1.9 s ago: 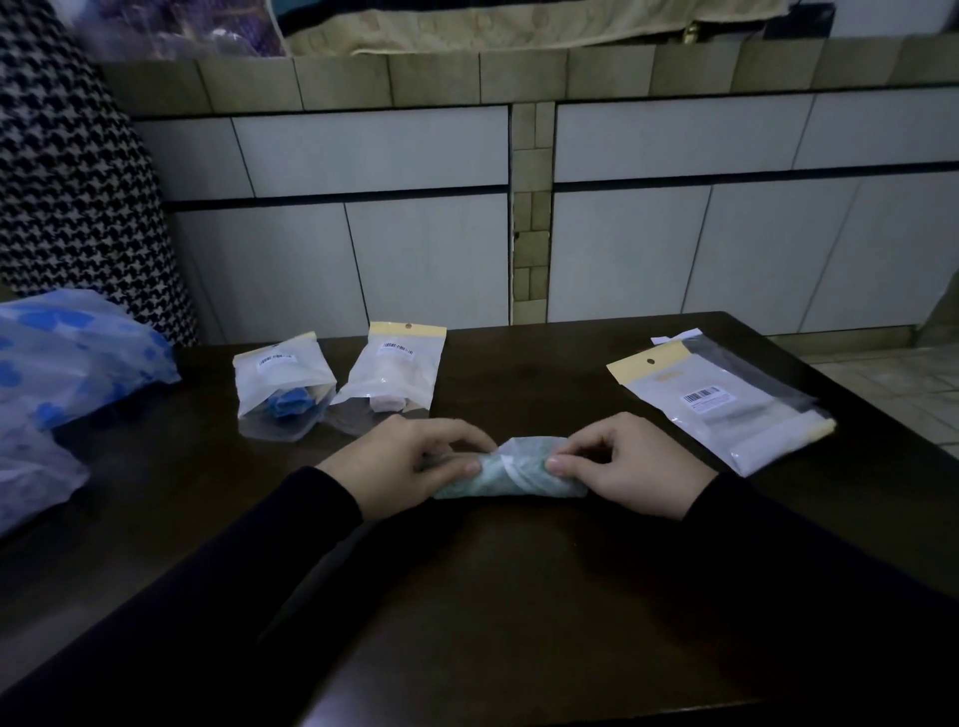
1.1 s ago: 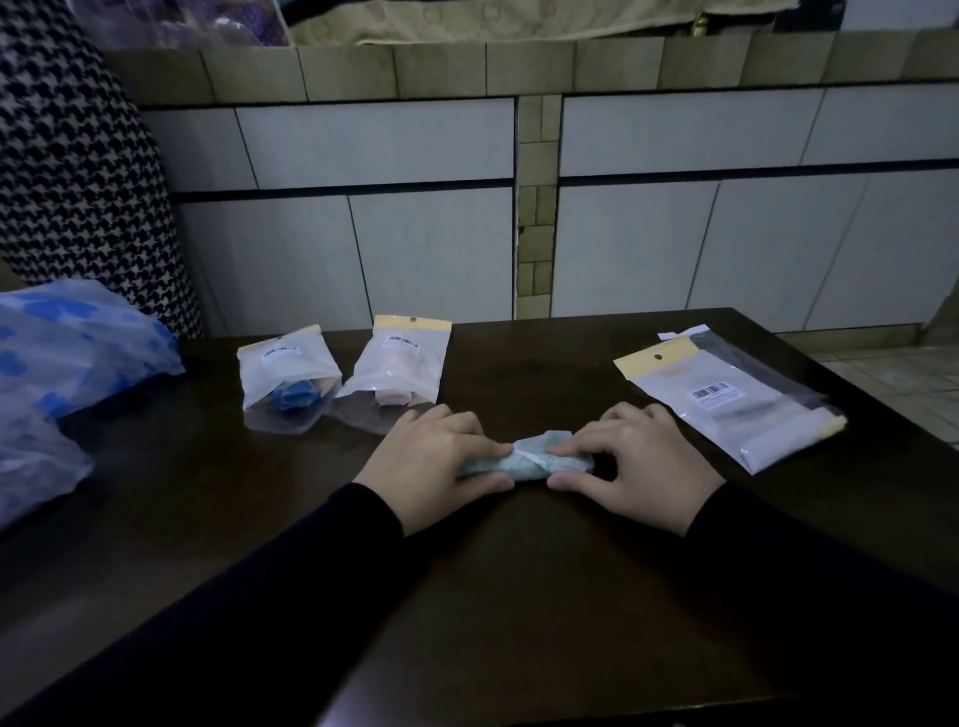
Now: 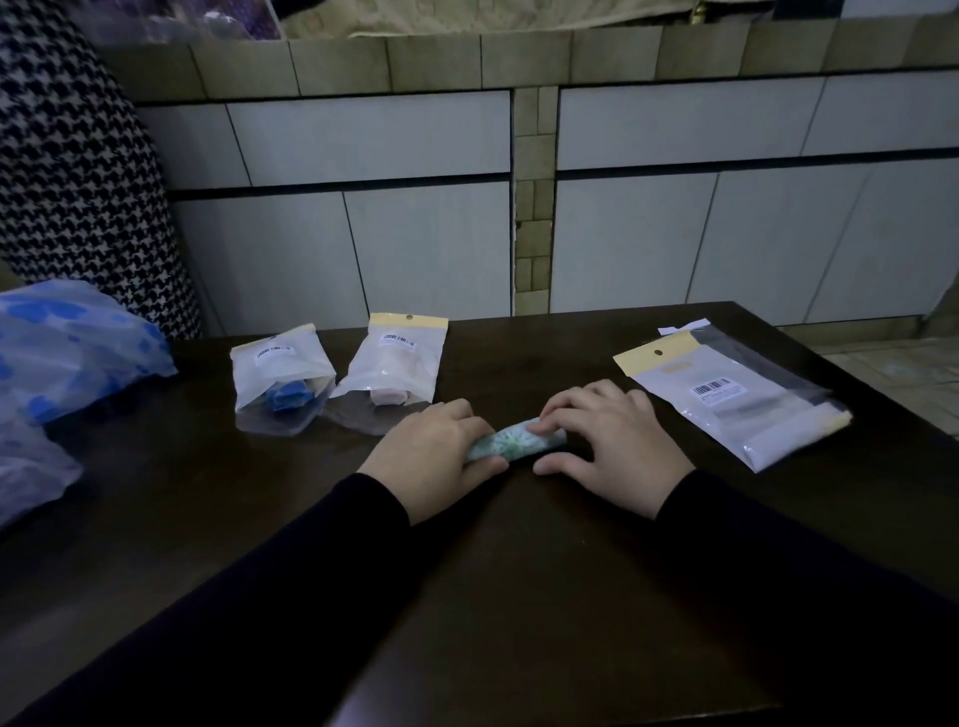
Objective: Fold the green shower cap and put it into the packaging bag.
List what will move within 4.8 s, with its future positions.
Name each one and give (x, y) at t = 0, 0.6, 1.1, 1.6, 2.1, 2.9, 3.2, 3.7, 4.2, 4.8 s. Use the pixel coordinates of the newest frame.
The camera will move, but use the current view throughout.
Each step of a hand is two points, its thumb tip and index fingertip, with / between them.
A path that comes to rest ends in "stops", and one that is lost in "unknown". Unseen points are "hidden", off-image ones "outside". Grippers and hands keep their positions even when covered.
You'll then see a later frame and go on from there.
green shower cap: (509, 444) (502, 467) (525, 464) (539, 472) (495, 448) (458, 408) (447, 472) (422, 510) (434, 492) (449, 478)
white packaging bag with yellow header: (727, 397) (727, 397) (727, 397) (677, 407) (598, 409) (533, 409) (501, 427) (516, 423) (530, 412) (554, 411)
clear bag with white strip: hidden hidden hidden (709, 371) (691, 377) (690, 387) stops
left hand: (512, 452)/(503, 421) (496, 468)/(502, 444) (528, 447)/(529, 430) (545, 439)/(550, 425) (502, 412)/(503, 400) (459, 381)/(474, 382) (466, 443)/(476, 444) (451, 481)/(461, 475) (444, 453)/(486, 431) (457, 440)/(476, 433)
right hand: (528, 452)/(522, 418) (533, 473)/(516, 435) (651, 443)/(629, 395) (621, 443)/(622, 404) (604, 436)/(599, 418) (524, 452)/(510, 392) (536, 438)/(531, 465) (513, 451)/(527, 457) (498, 451)/(505, 451) (501, 479)/(516, 481)

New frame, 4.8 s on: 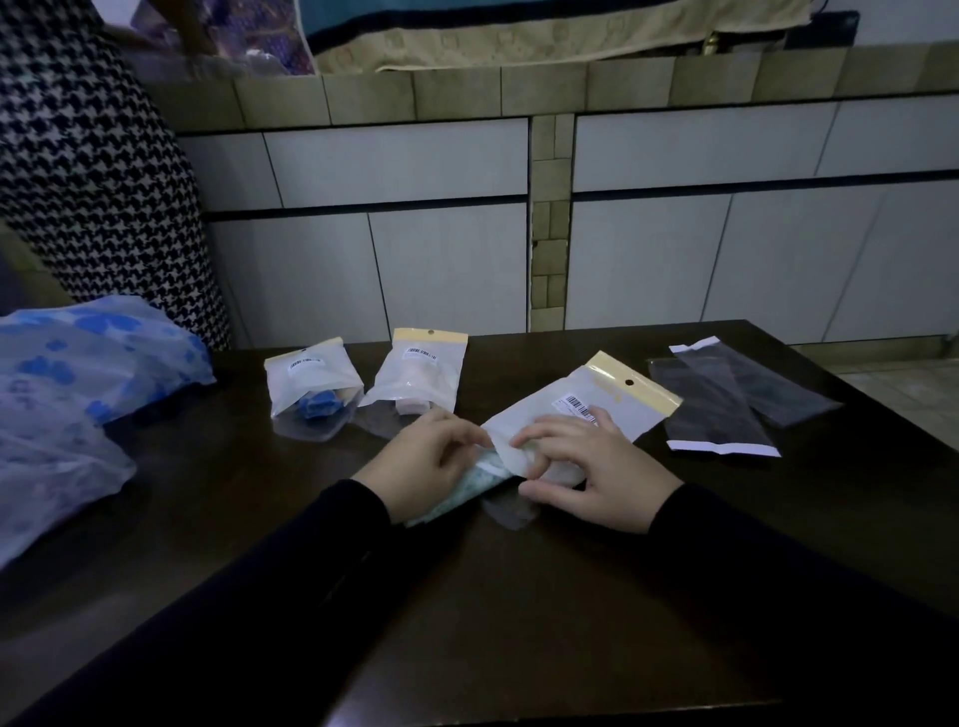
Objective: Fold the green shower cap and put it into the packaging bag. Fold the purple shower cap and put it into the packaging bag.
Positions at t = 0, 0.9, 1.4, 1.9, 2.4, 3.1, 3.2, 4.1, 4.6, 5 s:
green shower cap: (472, 481) (463, 455) (495, 447) (520, 448) (519, 441) (478, 424) (472, 422) (472, 422) hidden hidden
white packaging bag with yellow header: (569, 420) (588, 449) (584, 440) (574, 444) (542, 424) (458, 376) stops
purple shower cap: (51, 474) (51, 474) (51, 474) (51, 474) (51, 474) (51, 474) (51, 474) (3, 435) (160, 462) (345, 458)
left hand: (478, 447)/(496, 441) (436, 453)/(416, 448) (464, 450)/(455, 437) (473, 468)/(494, 458) (436, 409)/(434, 382) (301, 411)/(306, 392) (223, 420)/(230, 409) (54, 401)/(36, 383) (99, 371)/(72, 399) (291, 381)/(300, 406)
right hand: (520, 484)/(533, 487) (508, 465)/(532, 402) (502, 462)/(542, 405) (507, 462)/(523, 412) (504, 434)/(528, 404) (361, 402)/(347, 372) (284, 423)/(271, 392) (130, 405)/(147, 406) (293, 374)/(271, 392) (471, 390)/(463, 396)

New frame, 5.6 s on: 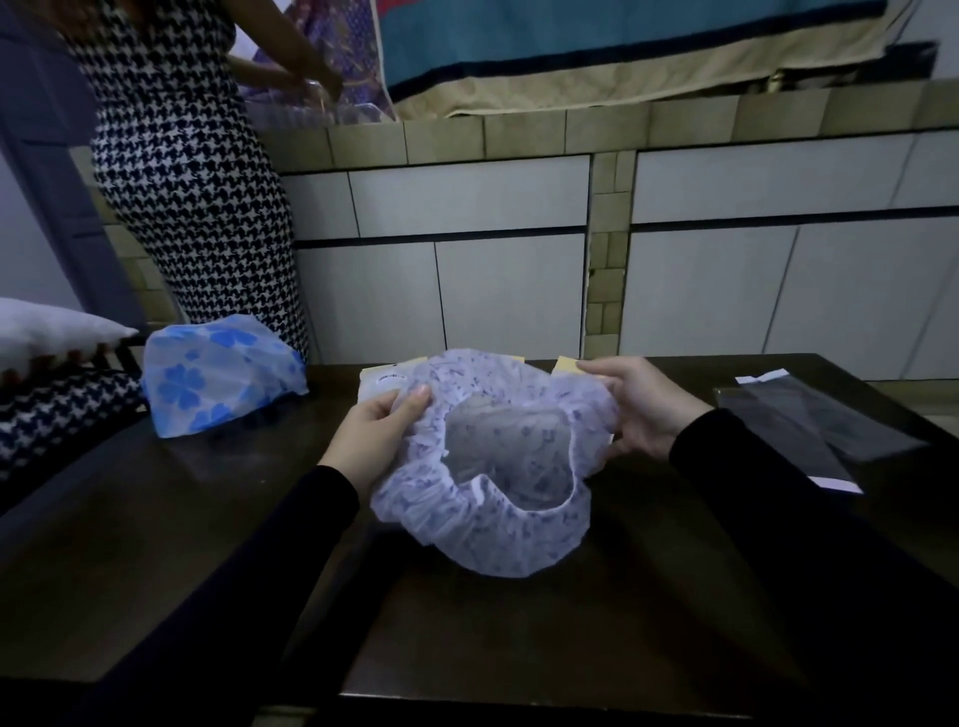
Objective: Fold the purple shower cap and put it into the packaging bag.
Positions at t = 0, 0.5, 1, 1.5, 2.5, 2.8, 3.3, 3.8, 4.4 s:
purple shower cap: (498, 462) (493, 497) (488, 450) (504, 471) (510, 494) (536, 508) (574, 528) (577, 523) (586, 533)
packaging bag with blue cap: (382, 379) (382, 379) (382, 379) (382, 379) (382, 379) (382, 379) (382, 379) (382, 379) (381, 405)
packaging bag with pink cap: (484, 382) (484, 382) (484, 382) (484, 382) (484, 382) (484, 382) (484, 382) (488, 375) (459, 385)
left hand: (429, 389)/(437, 415) (455, 363)/(458, 358) (402, 357)/(417, 355) (436, 362)/(409, 327) (429, 391)/(421, 399) (576, 528)/(535, 430) (543, 523)/(515, 450) (537, 394)/(537, 391) (545, 398)/(521, 391)
right hand: (572, 368)/(551, 399) (506, 425)/(485, 388) (523, 363)/(520, 380) (544, 351)/(525, 361) (577, 410)/(598, 431) (597, 411)/(623, 441) (674, 453)/(675, 430) (661, 436)/(651, 401) (641, 435)/(635, 410)

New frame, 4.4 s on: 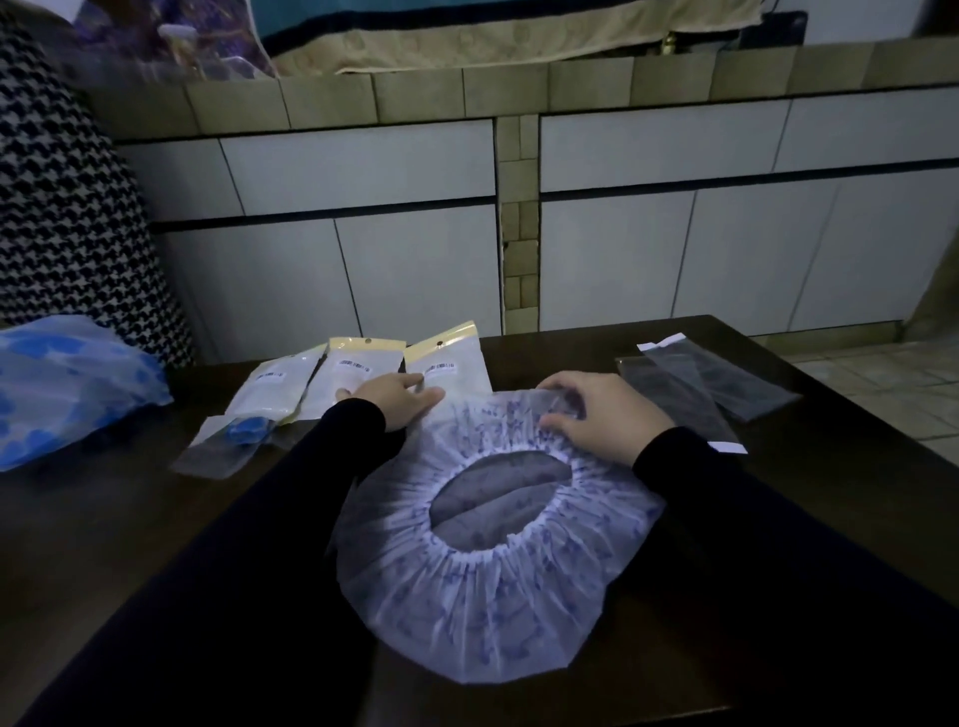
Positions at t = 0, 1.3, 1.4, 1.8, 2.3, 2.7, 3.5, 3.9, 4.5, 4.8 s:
white packaging bag with yellow header: (450, 364) (333, 421) stops
purple shower cap: (498, 522) (492, 486) (495, 487) (505, 497) (511, 501) (514, 493) (514, 496) (512, 500) stops
packaging bag with blue cap: (255, 411) (150, 439) stops
packaging bag with pink cap: (345, 379) (245, 425) stops
left hand: (443, 385)/(421, 378) (461, 404)/(412, 382) (521, 444)/(440, 398) (540, 547)/(493, 428) (564, 551)/(512, 428) (527, 562)/(497, 432) (514, 465)/(473, 410) (511, 545)/(489, 432) (481, 541)/(485, 502) (421, 619)/(438, 561)
right hand: (539, 417)/(534, 390) (557, 394)/(559, 362) (542, 408)/(535, 395) (559, 471)/(546, 433) (551, 465)/(545, 427) (554, 487)/(557, 434) (515, 436)/(522, 400) (553, 515)/(542, 446) (566, 551)/(541, 467) (585, 578)/(583, 544)

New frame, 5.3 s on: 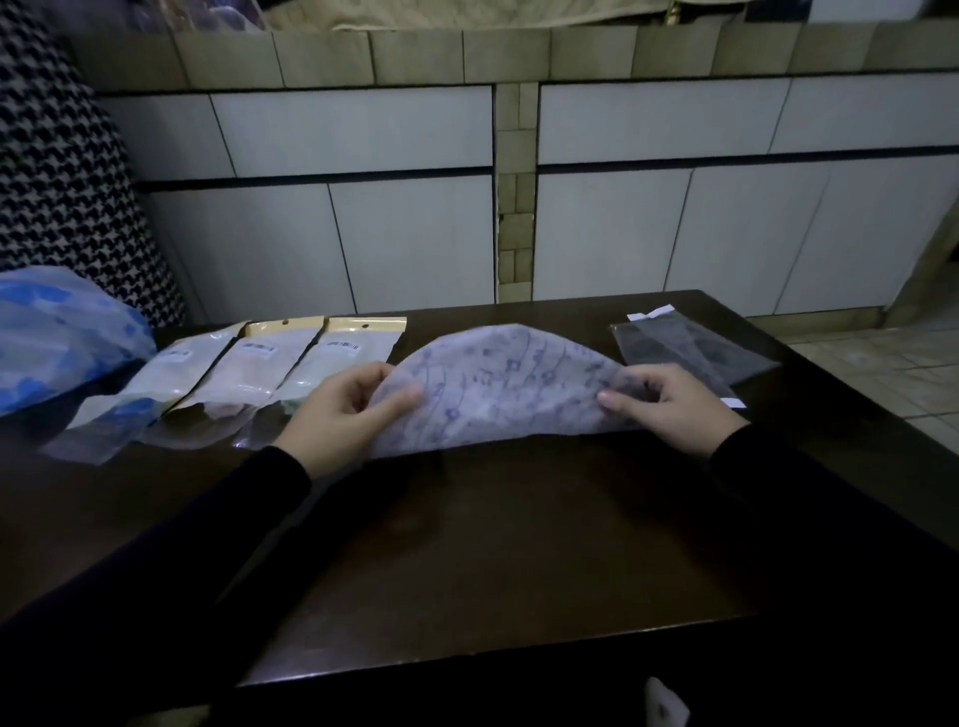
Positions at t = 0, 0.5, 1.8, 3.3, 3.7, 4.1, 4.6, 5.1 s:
purple shower cap: (502, 390) (504, 436) (499, 420) (489, 410) (481, 407) (480, 403) (481, 395) (481, 394)
left hand: (426, 389)/(426, 390) (429, 431)/(407, 416) (498, 432)/(485, 382) (458, 441)/(479, 426) (448, 456)/(466, 445) (459, 464)/(469, 444) (468, 453)/(471, 457) (474, 447)/(476, 449)
right hand: (591, 398)/(591, 411) (586, 401)/(597, 420) (504, 420)/(490, 382) (515, 402)/(487, 381) (542, 459)/(521, 457) (530, 480)/(521, 463) (524, 483)/(534, 460) (526, 429)/(543, 450)

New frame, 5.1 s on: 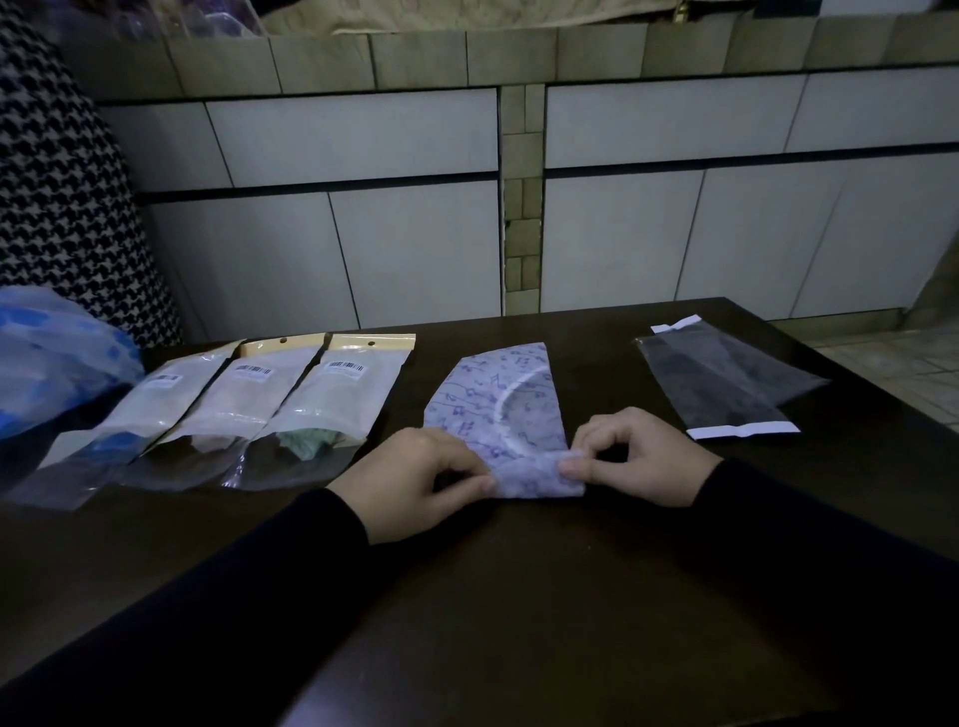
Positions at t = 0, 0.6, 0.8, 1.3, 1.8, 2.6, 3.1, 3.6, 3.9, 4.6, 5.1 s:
purple shower cap: (502, 424) (499, 423) (499, 422) (506, 411) (497, 409) (499, 407) (501, 410) (508, 402) (507, 401) (508, 416) (512, 432)
left hand: (495, 486)/(496, 487) (507, 500)/(514, 475) (505, 499)/(511, 472) (488, 432)/(488, 439) (488, 438)/(478, 439) (474, 464)/(475, 453) (464, 431)/(452, 453) (481, 438)/(487, 442) (487, 457)/(493, 439) (474, 449)/(479, 447) (477, 434)/(472, 450)
right hand: (555, 466)/(573, 488) (546, 485)/(547, 473) (544, 483)/(551, 469) (539, 433)/(551, 453) (532, 429)/(548, 408) (533, 459)/(526, 438) (541, 418)/(546, 433) (539, 443)/(520, 433) (527, 444)/(515, 426) (542, 454)/(532, 435) (545, 431)/(551, 446)

